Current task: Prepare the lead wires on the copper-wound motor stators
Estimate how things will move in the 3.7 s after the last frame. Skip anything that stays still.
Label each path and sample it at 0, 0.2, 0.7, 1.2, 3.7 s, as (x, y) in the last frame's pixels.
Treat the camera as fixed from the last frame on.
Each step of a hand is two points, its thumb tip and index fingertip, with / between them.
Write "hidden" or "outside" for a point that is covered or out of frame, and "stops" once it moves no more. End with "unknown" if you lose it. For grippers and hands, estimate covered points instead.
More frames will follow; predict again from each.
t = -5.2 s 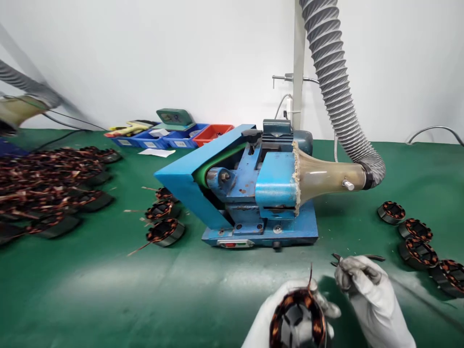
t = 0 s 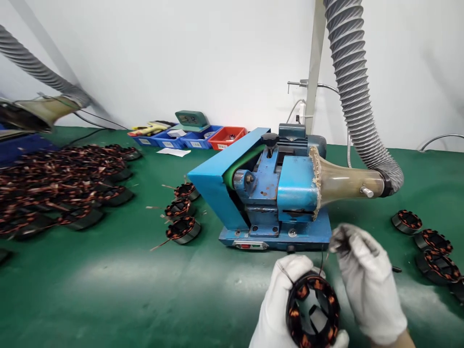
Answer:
copper-wound motor stator: (313, 310) (305, 270) (297, 239) (291, 238) (297, 269)
left hand: (338, 309)/(316, 273) (291, 239)/(300, 246) (312, 237)/(298, 222) (304, 239)/(293, 223) (295, 247)/(294, 247)
right hand: (348, 239)/(344, 233) (301, 261)/(299, 243) (301, 226)/(293, 221) (298, 230)/(291, 224) (293, 251)/(293, 240)

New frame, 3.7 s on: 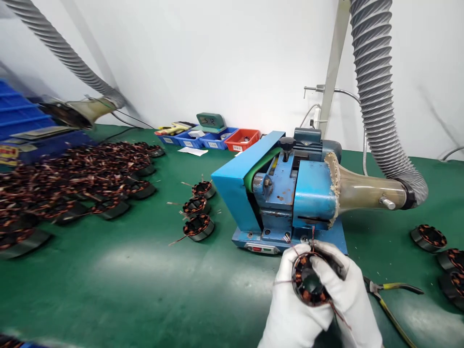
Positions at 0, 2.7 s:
copper-wound motor stator: (313, 279) (207, 245)
copper-wound motor stator: (428, 237) (305, 330)
left hand: (312, 255)/(309, 255) outside/(303, 283)
right hand: (310, 260)/(309, 248) (320, 344)/(298, 330)

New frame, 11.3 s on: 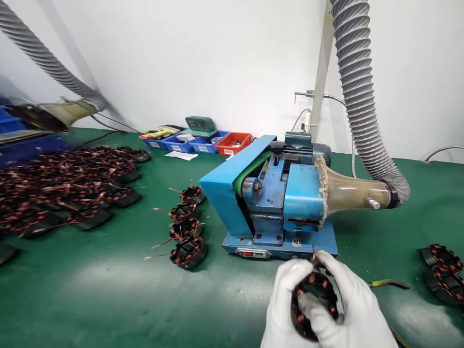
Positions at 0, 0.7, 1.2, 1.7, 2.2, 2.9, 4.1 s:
copper-wound motor stator: (315, 305) (300, 244) (303, 245) (310, 295) (315, 336) outside (300, 274)
left hand: (319, 297)/(305, 267) (314, 249)/(296, 233) (320, 249)/(300, 230) (320, 293)/(301, 262) (327, 332)/(316, 301) (334, 345)/(324, 323) (304, 271)/(292, 255)
right hand: (310, 291)/(311, 255) (306, 237)/(298, 238) (308, 236)/(298, 235) (313, 272)/(305, 259) (319, 313)/(304, 273) (361, 267)/(344, 281) (304, 260)/(292, 248)

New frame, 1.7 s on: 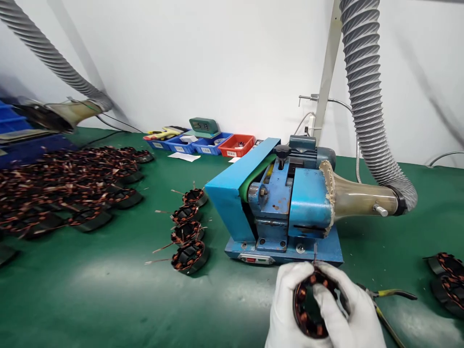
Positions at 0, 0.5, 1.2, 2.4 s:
copper-wound motor stator: (319, 304) outside outside (307, 282)
left hand: (330, 303)/(309, 269) (339, 347)/(326, 312) outside/(334, 335) (311, 278)/(299, 261)
right hand: (321, 280)/(312, 265) (329, 325)/(313, 282) (374, 278)/(356, 293) (312, 267)/(299, 254)

